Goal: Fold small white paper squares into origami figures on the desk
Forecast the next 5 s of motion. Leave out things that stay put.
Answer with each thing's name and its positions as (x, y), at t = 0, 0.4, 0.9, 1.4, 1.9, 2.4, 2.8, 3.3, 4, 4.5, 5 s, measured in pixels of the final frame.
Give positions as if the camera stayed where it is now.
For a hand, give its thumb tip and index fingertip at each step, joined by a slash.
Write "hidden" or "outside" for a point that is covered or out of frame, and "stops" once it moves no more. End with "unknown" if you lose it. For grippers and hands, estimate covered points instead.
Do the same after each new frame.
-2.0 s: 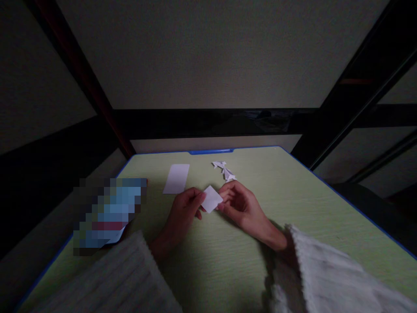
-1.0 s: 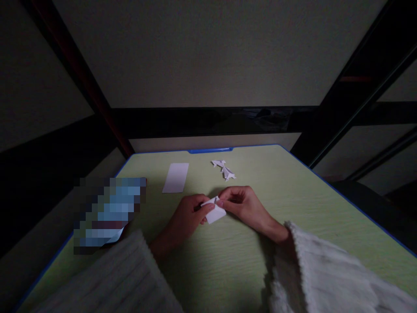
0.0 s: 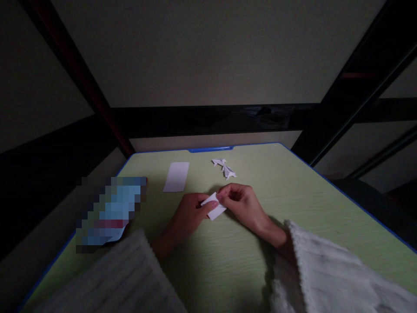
small white folded paper square: (214, 206) (212, 205) (214, 211) (211, 203) (223, 197) (224, 198) (223, 203) (217, 201) (214, 200) (216, 202) (213, 206)
left hand: (218, 202)/(216, 212) (216, 201)/(214, 210) (217, 206)/(214, 217) (214, 199)/(208, 210) (216, 201)/(220, 206) (216, 201)/(221, 209) (213, 208)/(218, 192) (213, 199)/(214, 203) (211, 196)/(206, 197) (214, 197)/(199, 189) (214, 199)/(204, 214)
right hand: (217, 197)/(219, 200) (215, 195)/(219, 199) (216, 201)/(222, 210) (213, 201)/(217, 203) (224, 187)/(228, 195) (222, 189)/(227, 196) (219, 192)/(223, 199) (217, 194)/(218, 203) (214, 195)/(217, 206) (209, 202)/(216, 205) (208, 204)/(217, 210)

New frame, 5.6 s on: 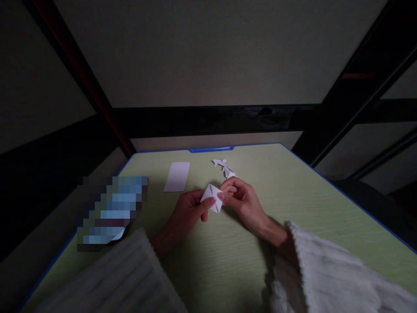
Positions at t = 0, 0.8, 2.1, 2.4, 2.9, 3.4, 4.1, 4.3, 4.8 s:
small white folded paper square: (212, 198) (207, 196) (213, 201) (211, 201) (209, 203) (215, 194) (223, 202) (221, 204) (219, 199)
left hand: (215, 199)/(211, 211) (207, 190)/(203, 201) (215, 198)/(216, 203) (218, 200)/(218, 206) (218, 201)/(215, 207) (217, 199)/(216, 199) (217, 205)/(218, 195) (218, 204)/(222, 199) (215, 203)/(218, 204)
right hand: (219, 194)/(224, 193) (213, 211)/(214, 195) (217, 197)/(218, 195) (215, 198)/(218, 197) (214, 195)/(219, 207) (221, 186)/(226, 198) (222, 187)/(224, 196) (220, 188)/(222, 198) (217, 194)/(221, 204)

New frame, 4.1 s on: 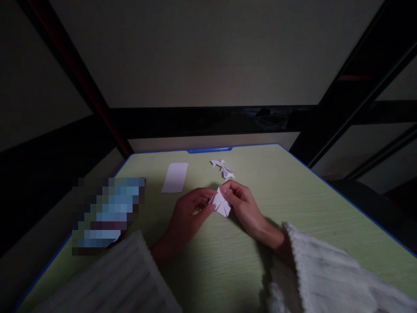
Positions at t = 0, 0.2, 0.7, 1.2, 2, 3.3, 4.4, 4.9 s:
small white folded paper square: (221, 203) (219, 205) (217, 200) (215, 204) (214, 206) (207, 205) (208, 200) (212, 190)
left hand: (215, 205)/(216, 196) (216, 205)/(220, 200) (213, 204)/(216, 205) (211, 200)/(207, 204) (211, 199)/(204, 202) (205, 194)/(200, 208) (213, 201)/(210, 205) (201, 188)/(204, 188)
right hand: (220, 188)/(223, 197) (218, 189)/(220, 199) (215, 195)/(219, 205) (212, 198)/(218, 208) (208, 205)/(216, 209) (205, 210)/(213, 209) (213, 201)/(218, 191) (222, 192)/(221, 189)

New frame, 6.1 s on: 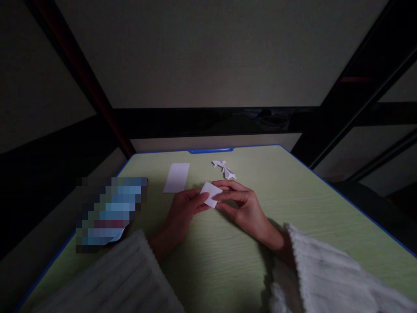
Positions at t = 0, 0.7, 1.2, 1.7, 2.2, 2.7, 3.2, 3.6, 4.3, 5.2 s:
small white folded paper square: (210, 195) (211, 193) (212, 195) (207, 196) (206, 199) (211, 203) (212, 209) stops
left hand: (210, 194)/(212, 192) (209, 191)/(211, 193) (212, 199)/(215, 203) (212, 196)/(214, 199) (211, 198)/(213, 202) (213, 200)/(215, 206) (215, 206)/(215, 215) (215, 204)/(216, 213) (214, 205)/(215, 214) (216, 207)/(215, 214)
right hand: (216, 204)/(210, 199) (215, 203)/(211, 200) (218, 191)/(223, 192) (215, 201)/(217, 195) (216, 201)/(213, 201) (216, 197)/(217, 200) (214, 202)/(217, 204) (214, 200)/(217, 203) (220, 195)/(223, 198) (214, 204)/(222, 211)

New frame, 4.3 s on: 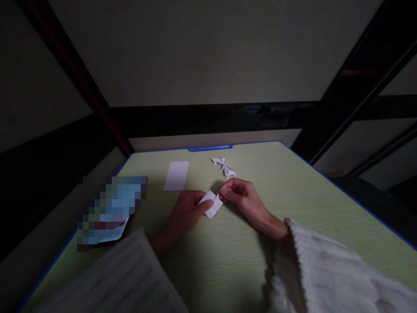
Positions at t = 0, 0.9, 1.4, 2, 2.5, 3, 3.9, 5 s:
small white folded paper square: (210, 203) (211, 206) (212, 207) (211, 204) (208, 196) stops
left hand: (215, 201)/(215, 211) (216, 204)/(215, 211) (215, 207)/(217, 211) (214, 204)/(214, 210) (213, 195)/(215, 197) (215, 197)/(217, 197) (216, 196)/(217, 199) (214, 194)/(216, 195)
right hand: (220, 192)/(223, 194) (214, 200)/(222, 207) (214, 200)/(223, 207) (216, 200)/(219, 210) (213, 202)/(219, 197) (215, 197)/(218, 195) (219, 198)/(214, 201) (219, 199)/(218, 203)

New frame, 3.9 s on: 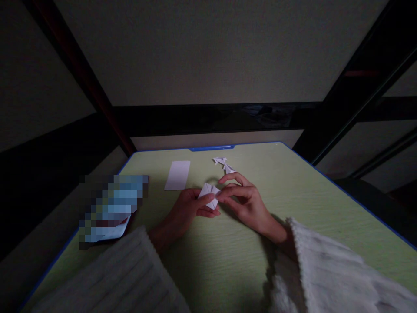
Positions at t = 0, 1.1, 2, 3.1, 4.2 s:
small white folded paper square: (210, 196) (208, 194) (209, 199) (213, 210) (209, 194)
left hand: (216, 196)/(218, 199) (215, 194)/(216, 195) (215, 200)/(217, 204) (219, 210)/(221, 215) (214, 195)/(214, 195)
right hand: (220, 197)/(214, 201) (220, 199)/(218, 203) (215, 201)/(217, 207) (219, 217)/(223, 218) (216, 196)/(221, 197)

